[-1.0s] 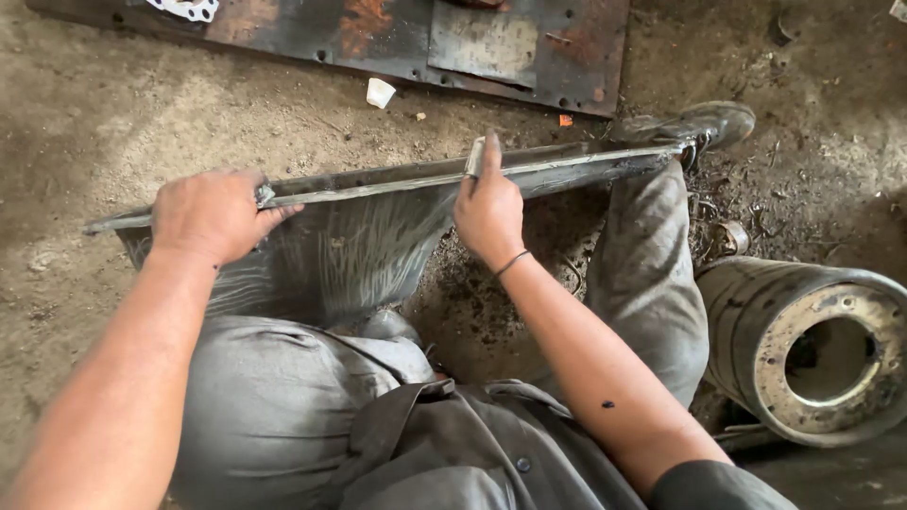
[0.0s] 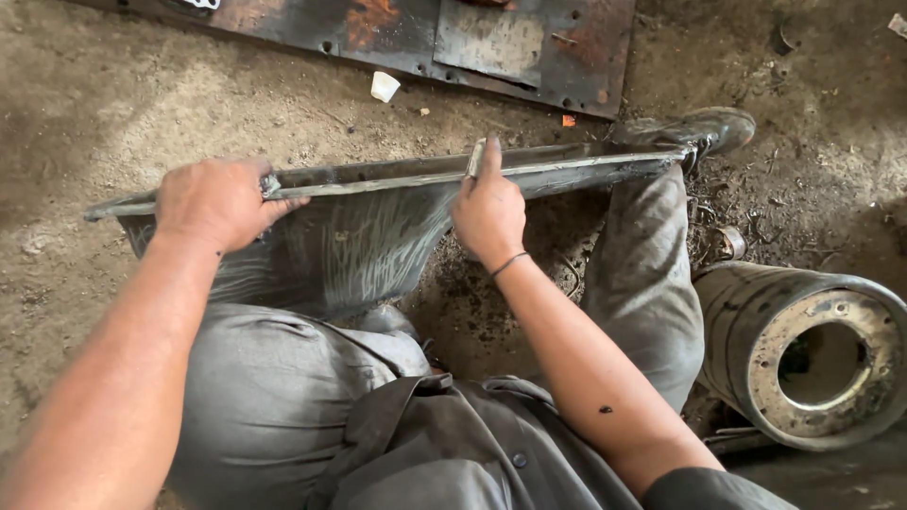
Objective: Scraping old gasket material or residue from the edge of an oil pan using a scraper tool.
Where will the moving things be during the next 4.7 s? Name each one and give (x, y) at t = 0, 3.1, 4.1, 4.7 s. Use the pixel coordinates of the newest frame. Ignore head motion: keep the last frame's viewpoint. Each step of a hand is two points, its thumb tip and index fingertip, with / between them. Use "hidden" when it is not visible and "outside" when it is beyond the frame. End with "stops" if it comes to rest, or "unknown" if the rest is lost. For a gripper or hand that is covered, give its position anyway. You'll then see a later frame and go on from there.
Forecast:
dark metal oil pan: (361, 224) (477, 157) (363, 211) (368, 214)
metal scraper blade: (475, 162) hidden (404, 156) (420, 157)
small crumpled dirty rag: (269, 186) (309, 154) (290, 173) (291, 174)
left hand: (307, 204)/(261, 188) (327, 164)/(319, 141) (313, 190)/(285, 173) (318, 194)/(290, 175)

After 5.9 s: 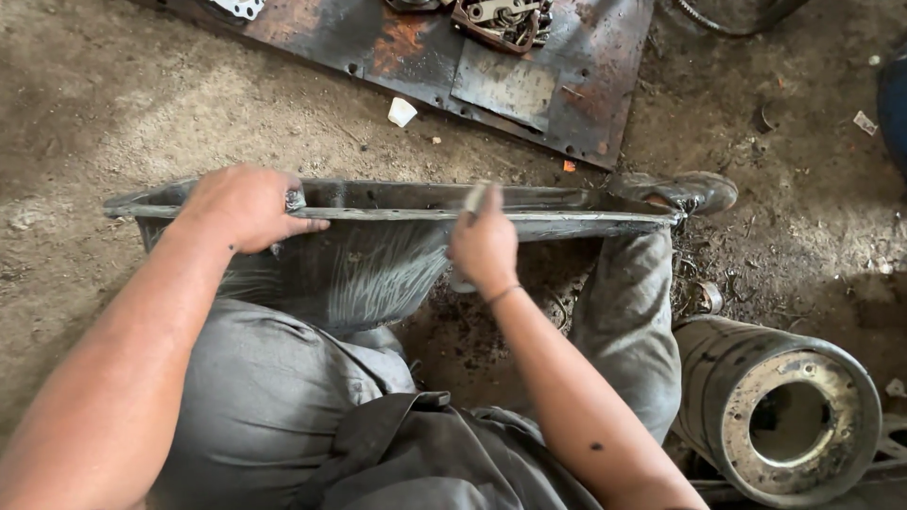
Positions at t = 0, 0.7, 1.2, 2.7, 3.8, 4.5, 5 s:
dark metal oil pan: (380, 248) (358, 255) (337, 249) (379, 241) (365, 256) (357, 257) (366, 262)
metal scraper blade: (475, 203) (382, 215) (552, 221) (402, 191) (351, 215) (624, 207) (627, 199)
small crumpled dirty rag: (295, 200) (305, 208) (354, 230) (282, 194) (274, 193) (209, 222) (206, 234)
left hand: (325, 230)/(296, 203) (330, 235)/(309, 209) (471, 243)/(448, 207) (290, 217)/(271, 191) (288, 221)/(271, 190) (238, 250)/(218, 233) (239, 254)/(225, 252)
right hand: (460, 217)/(487, 189) (376, 224)/(399, 187) (540, 221)/(552, 200) (409, 200)/(412, 179) (367, 223)/(368, 196) (623, 227)/(640, 199) (617, 228)/(639, 190)

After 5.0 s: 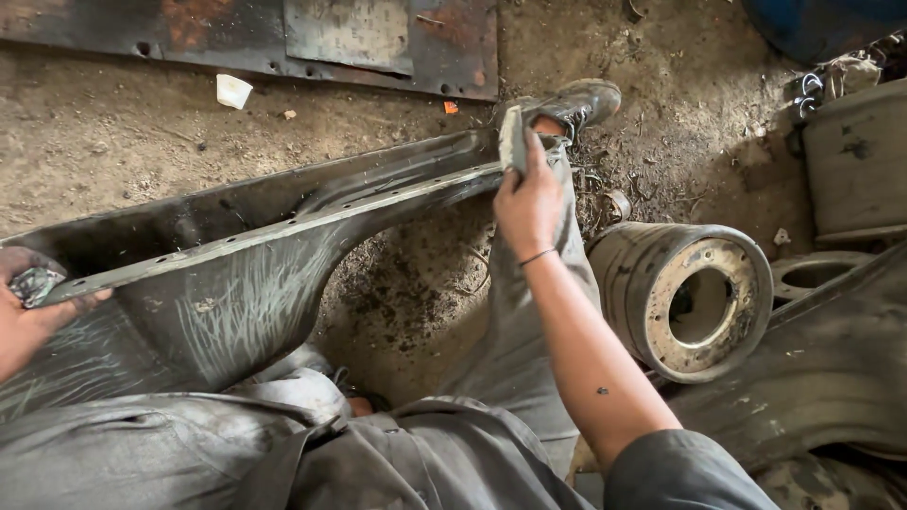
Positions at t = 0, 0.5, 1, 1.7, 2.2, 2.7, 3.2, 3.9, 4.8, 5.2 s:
dark metal oil pan: (262, 262) (263, 269) (285, 263) (284, 267) (279, 268) (269, 275) (271, 274) (264, 287) stops
metal scraper blade: (512, 142) (485, 155) (451, 169) (479, 162) (467, 167) (497, 166) (455, 177) (572, 146) (528, 154) (516, 148)
small crumpled dirty rag: (34, 285) (55, 282) (93, 263) (108, 264) (100, 264) (99, 275) (78, 290) (71, 308) (79, 307) (69, 309)
left hand: (91, 296)/(72, 298) (109, 297)/(86, 292) (146, 284)/(98, 264) (160, 288)/(109, 262) (157, 288)/(104, 267) (156, 297)/(99, 273) (131, 305)/(102, 303) (124, 311)/(149, 310) (135, 320)/(146, 354) (117, 318)/(139, 310)
right hand: (508, 175)/(521, 129) (490, 186)/(503, 146) (467, 190)/(486, 151) (468, 189)/(477, 152) (465, 196)/(475, 157) (479, 195)/(500, 158) (456, 210)/(479, 175) (565, 169)/(592, 136) (545, 171)/(544, 139) (524, 180)/(530, 142)

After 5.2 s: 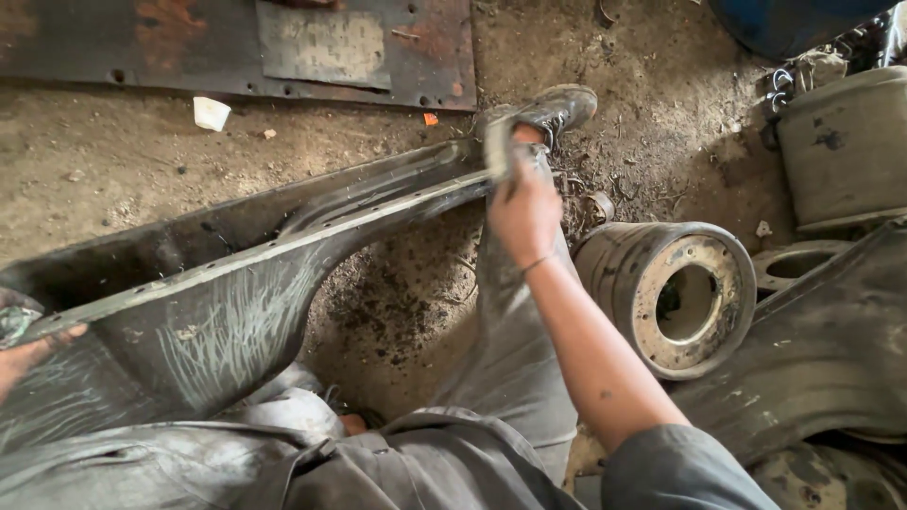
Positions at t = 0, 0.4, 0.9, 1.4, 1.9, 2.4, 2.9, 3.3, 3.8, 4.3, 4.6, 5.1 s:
dark metal oil pan: (238, 286) (244, 284) (239, 284) (235, 281) (227, 271) (219, 261) (221, 260) (222, 262) (220, 263) (232, 260) stops
metal scraper blade: (499, 150) (519, 152) (463, 171) (403, 193) (455, 221) (515, 157) (499, 158) (496, 159) (498, 157) (486, 161) (483, 162) (478, 163)
small crumpled dirty rag: (16, 322) (21, 312) (14, 319) (2, 314) outside outside outside outside outside outside stops
left hand: (73, 330)/(97, 320) (79, 324)/(84, 341) (78, 336)/(71, 335) (59, 366)/(83, 326) unknown
right hand: (506, 182)/(512, 144) (526, 176)/(537, 143) (482, 199)/(487, 170) (426, 230)/(422, 193) (447, 242)/(456, 230) (508, 177)/(518, 176) (498, 177)/(510, 175) stops

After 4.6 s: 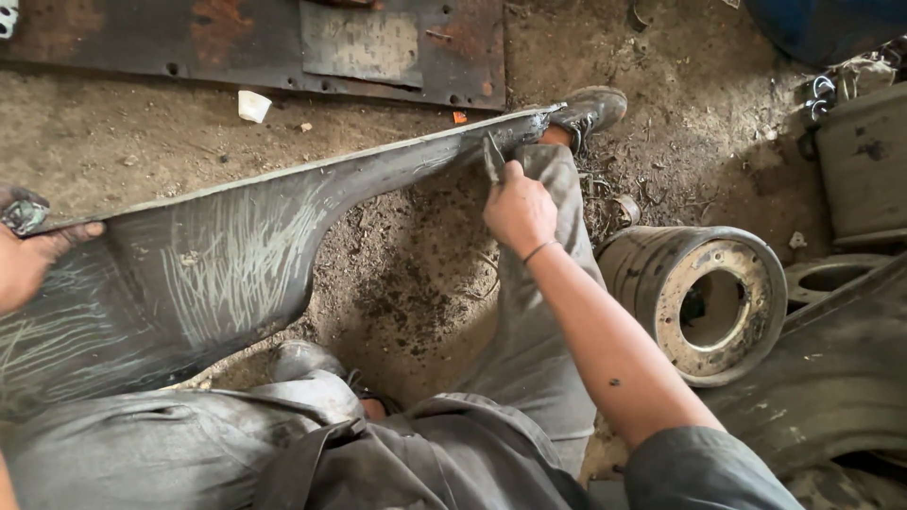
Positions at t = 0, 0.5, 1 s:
left hand: (94, 233)/(68, 223) (92, 231)/(81, 225) (90, 242)/(89, 227)

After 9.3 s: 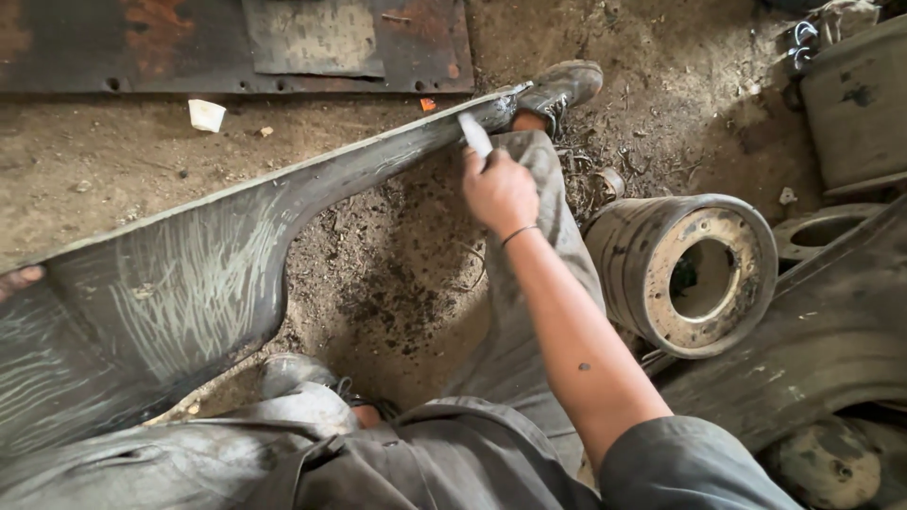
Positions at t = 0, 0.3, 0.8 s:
metal scraper blade: (475, 136) (461, 140) (430, 137)
left hand: (59, 266)/(61, 234) (65, 261)/(60, 237) (24, 258)/outside
right hand: (473, 149)/(489, 169) (457, 153)/(473, 173) (416, 154)/(434, 175)

